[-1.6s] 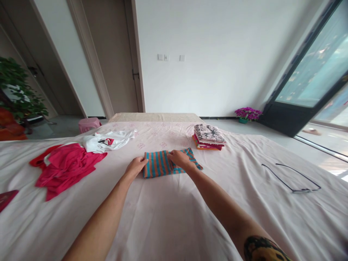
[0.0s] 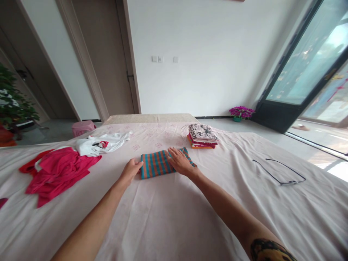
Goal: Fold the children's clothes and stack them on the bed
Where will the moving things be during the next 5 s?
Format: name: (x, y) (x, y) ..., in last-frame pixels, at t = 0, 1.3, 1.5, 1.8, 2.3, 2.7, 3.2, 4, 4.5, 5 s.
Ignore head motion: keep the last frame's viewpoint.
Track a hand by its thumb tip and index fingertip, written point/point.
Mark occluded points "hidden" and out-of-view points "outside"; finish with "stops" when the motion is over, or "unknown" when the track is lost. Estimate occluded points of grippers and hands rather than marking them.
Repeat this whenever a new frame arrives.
teal and orange striped garment: (162, 163) (166, 165) (169, 167) (169, 165) (170, 164) (170, 165) (167, 168) (167, 165) (167, 165) (165, 169)
right hand: (169, 159)/(167, 151) (166, 160)/(163, 162) (176, 153)/(168, 159) (174, 152)/(167, 159) (174, 163)/(172, 162) (184, 157)/(182, 153) (170, 164)/(168, 155) (182, 175)/(176, 174) (187, 171)/(180, 171) (164, 162)/(164, 155)

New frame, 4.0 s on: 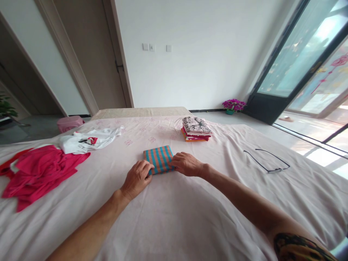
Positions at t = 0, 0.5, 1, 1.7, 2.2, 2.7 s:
left hand: (148, 174)/(154, 170) (148, 166)/(150, 168) (155, 158)/(154, 151) (149, 167)/(145, 155) (151, 172)/(158, 170) (158, 173)/(163, 170)
right hand: (175, 169)/(170, 168) (181, 164)/(173, 164) (157, 157)/(158, 149) (185, 160)/(182, 154) (175, 165)/(175, 161) (172, 158)/(171, 162)

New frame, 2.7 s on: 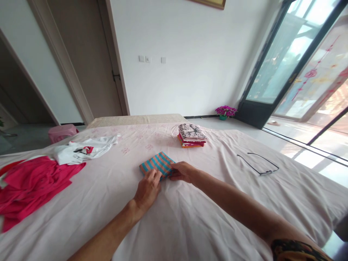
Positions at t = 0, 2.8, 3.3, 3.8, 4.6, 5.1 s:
teal and orange striped garment: (158, 165) (189, 128) (188, 130) (191, 128) stops
left hand: (156, 181)/(161, 178) (139, 166)/(142, 166) stops
right hand: (169, 164)/(169, 169) (185, 124)/(185, 120) (184, 130)/(182, 125) unknown

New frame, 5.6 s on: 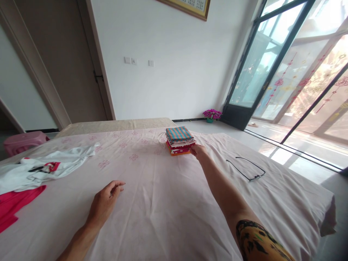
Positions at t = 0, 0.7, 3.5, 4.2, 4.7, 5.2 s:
left hand: (120, 186)/(123, 185) (120, 186)/(124, 184) (121, 186)/(125, 185) (119, 186)/(125, 184) (116, 187)/(122, 183) (103, 200)/(108, 187)
right hand: (189, 145)/(191, 144) (191, 148)/(190, 145) (175, 135)/(174, 131) (173, 137)/(170, 132) (155, 169)/(155, 161) (154, 182)/(154, 172)

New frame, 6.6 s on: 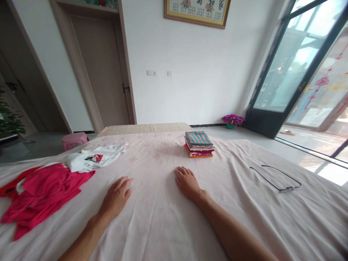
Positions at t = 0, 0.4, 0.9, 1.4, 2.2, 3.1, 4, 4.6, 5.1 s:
white T-shirt with CHINA print: (96, 158) (96, 158) (95, 157) (102, 150) (134, 167) (135, 178) (135, 183) (134, 183) (130, 183)
left hand: (129, 188)/(133, 180) (122, 183)/(126, 173) (87, 167)/(82, 165) (115, 155)/(115, 147) (119, 177)/(122, 173) (123, 175)/(122, 170) (114, 175)/(109, 170) (111, 174)/(110, 172) (106, 167)/(109, 163)
right hand: (177, 178)/(174, 172) (177, 178)/(174, 171) (177, 178)/(174, 171) (179, 178)/(175, 171) (175, 183)/(170, 169) (173, 180)/(169, 180) (175, 181)/(169, 180) (176, 179)/(170, 178) (162, 166)/(163, 159)

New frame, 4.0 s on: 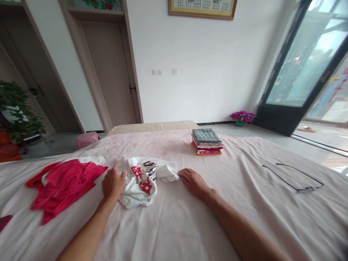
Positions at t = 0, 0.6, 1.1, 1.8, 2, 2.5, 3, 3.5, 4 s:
white T-shirt with CHINA print: (144, 179) (143, 179) (139, 178) (148, 177) (144, 139) (158, 161) (158, 164) (158, 170) (161, 180)
left hand: (124, 170)/(120, 166) (121, 170)/(120, 167) (117, 162)/(119, 159) (107, 149)/(106, 143) (103, 121)/(98, 116) (133, 186)/(135, 172) (126, 188)/(131, 186) (123, 207)/(137, 194) (117, 222)/(123, 223)
right hand: (183, 177)/(177, 177) (184, 176)/(178, 174) (169, 163)/(170, 156) (182, 144)/(184, 141) (186, 125)/(189, 123) (197, 164)/(189, 159) (194, 168)/(190, 166) (201, 176)/(198, 176) (219, 183)/(213, 185)

